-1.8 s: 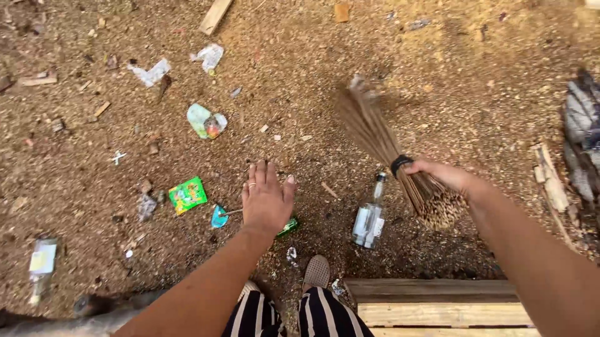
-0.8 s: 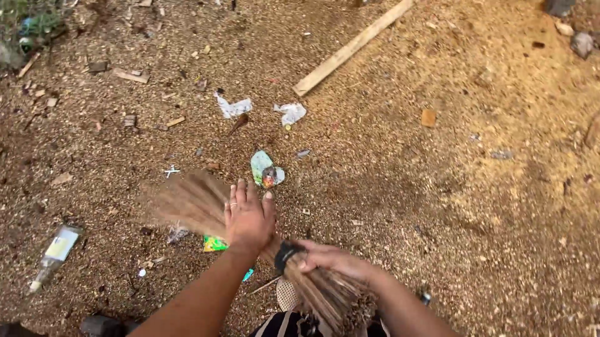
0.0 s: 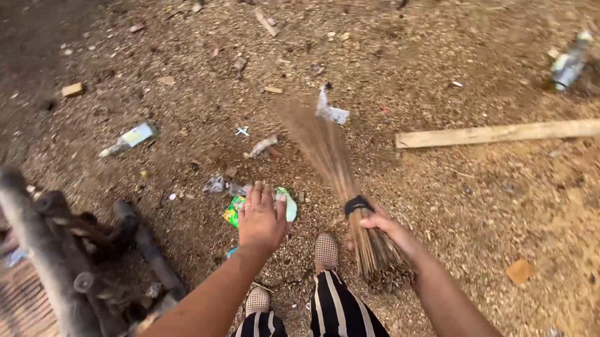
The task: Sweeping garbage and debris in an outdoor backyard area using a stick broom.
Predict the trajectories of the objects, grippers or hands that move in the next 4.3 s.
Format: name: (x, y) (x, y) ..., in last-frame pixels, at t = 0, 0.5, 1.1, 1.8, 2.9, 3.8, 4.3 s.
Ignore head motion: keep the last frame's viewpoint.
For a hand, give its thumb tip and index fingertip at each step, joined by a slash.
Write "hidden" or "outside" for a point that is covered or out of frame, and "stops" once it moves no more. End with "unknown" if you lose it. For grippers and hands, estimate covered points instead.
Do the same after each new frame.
stick broom: (352, 198) (334, 204) (268, 219) (262, 181) (215, 80) (166, 60) (135, 53)
small teal wrapper: (232, 253) (232, 253) (201, 199) (158, 125) (173, 126) stops
pale green plastic wrapper: (288, 204) (288, 204) (288, 204) (219, 93) (199, 72) (88, 77) (88, 77)
crumpled clear plastic: (262, 146) (240, 143) (240, 143) (240, 143) (240, 143) hidden hidden
small grey plastic wrapper: (215, 184) hidden hidden (137, 94) (58, 116) stops
left hand: (282, 198)/(267, 184) (269, 192)/(246, 189) (233, 236)/(211, 241) (220, 192)/(202, 194) (165, 100)/(155, 106) (136, 100)/(132, 121) (97, 75)/(94, 92)
right hand: (355, 222)/(351, 197) (367, 218)/(349, 197) (297, 238)/(284, 210) (283, 197)/(270, 173) (217, 79)/(225, 89) (183, 67)/(191, 77) (143, 51)/(153, 64)

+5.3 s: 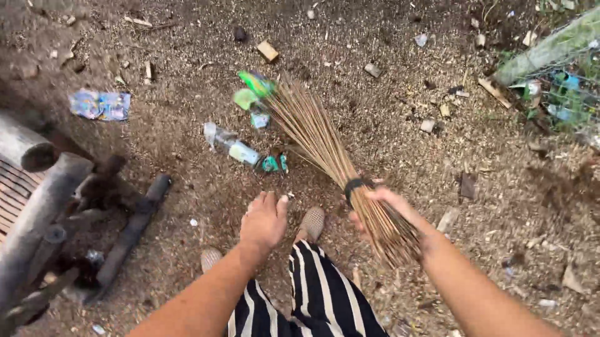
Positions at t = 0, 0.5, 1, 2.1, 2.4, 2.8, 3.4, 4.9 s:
stick broom: (343, 176) (333, 183) (278, 150) (306, 96) (308, 59) outside outside outside
green snack packet: (255, 84) (220, 37) (220, 37) (220, 37) (220, 37) (220, 37) outside outside
pale green plastic wrapper: (251, 105) (246, 88) (246, 88) (238, 9) outside (139, 59) stops
small grey plastic wrapper: (222, 60) (222, 60) (222, 60) (222, 60) (222, 60) (222, 60) outside hidden
clear plastic film: (213, 135) (213, 135) (213, 135) (213, 135) (213, 135) (213, 135) (213, 135) outside
left hand: (284, 198)/(272, 192) (274, 170)/(259, 168) (263, 147)/(256, 159) (258, 76)/(249, 82) (256, 48)/(245, 54) (236, 10)/(229, 26) outside/(227, 14) outside
right hand: (363, 192)/(352, 198) (343, 189)/(336, 198) (308, 169)/(305, 171) (317, 110)/(314, 130) (305, 69)/(306, 92) outside outside outside

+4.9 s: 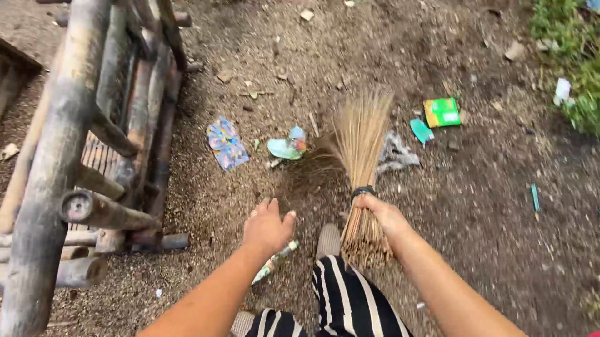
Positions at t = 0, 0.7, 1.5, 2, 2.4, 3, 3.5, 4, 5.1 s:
stick broom: (363, 183) (317, 138) (280, 38) outside outside (347, 74) outside (357, 93) (377, 94)
pale green plastic wrapper: (288, 145) (303, 87) (437, 67) stops
clear plastic film: (397, 154) (397, 143) (397, 143) (397, 143) (397, 143) (397, 143) outside outside outside
left hand: (291, 212)/(271, 197) (268, 125)/(250, 124) (238, 31)/(229, 36) outside outside outside outside (418, 17)/(419, 24) (469, 51)/(471, 61)
right hand: (357, 202)/(352, 207) (314, 147)/(309, 156) (272, 43)/(268, 56) outside/(316, 12) (352, 7)/(370, 7) (341, 55)/(343, 82) outside (358, 85)/(348, 97) (375, 75)/(369, 99)

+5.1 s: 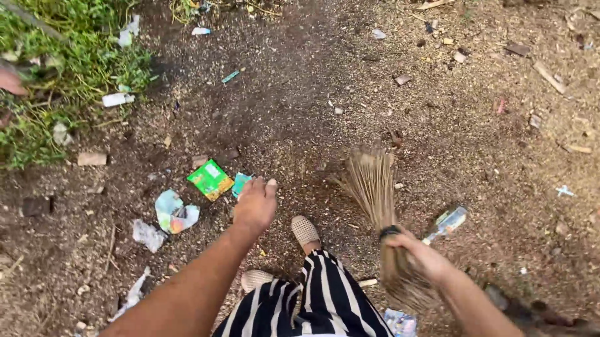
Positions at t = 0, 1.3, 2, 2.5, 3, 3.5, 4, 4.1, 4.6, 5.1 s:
stick broom: (388, 227) (83, 236) outside outside outside outside outside outside outside outside
green snack packet: (210, 179) (210, 179) (86, 217) outside outside stops
pale green plastic wrapper: (175, 212) outside outside stops
left hand: (271, 182)/(258, 177) (80, 216)/(60, 222) outside outside outside outside outside outside outside outside
right hand: (388, 241)/(382, 232) (137, 217)/(123, 215) outside outside outside outside outside outside outside outside

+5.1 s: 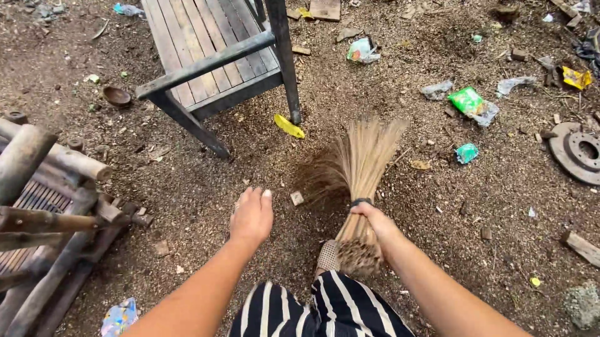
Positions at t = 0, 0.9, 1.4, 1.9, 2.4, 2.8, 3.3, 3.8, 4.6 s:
stick broom: (362, 197) (299, 125) (297, 130) (241, 145) (285, 135) (148, 120) (110, 101) (95, 32) (81, 16)
yellow leaf: (289, 126) (289, 126) (289, 126) (289, 126) (353, 22) (437, 86) stops
left hand: (266, 194)/(257, 188) (230, 113)/(228, 113) (231, 106)/(232, 105) (251, 109)/(250, 102) (208, 110)/(200, 103) (115, 84)/(101, 74) (74, 78)/(59, 79) (42, 23)/(29, 21) (62, 14)/(61, 14)
right hand: (351, 212)/(346, 222) (274, 136)/(269, 141) (285, 131)/(278, 134) (252, 146)/(239, 157) (257, 145)/(252, 153) (145, 115)/(136, 132) (99, 93)/(99, 101) (102, 46)/(111, 58) (76, 16)/(91, 34)

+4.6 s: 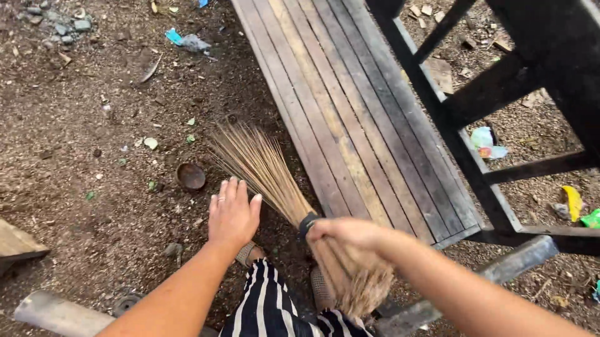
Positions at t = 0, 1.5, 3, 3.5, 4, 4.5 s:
stick broom: (302, 217) (189, 19) outside outside outside outside
grey crumpled plastic scrap: (194, 43) (194, 43) (194, 43) (194, 43) outside outside
left hand: (256, 198)/(239, 182) outside outside outside outside outside
right hand: (314, 236)/(313, 243) (201, 3)/(210, 21) outside outside outside outside

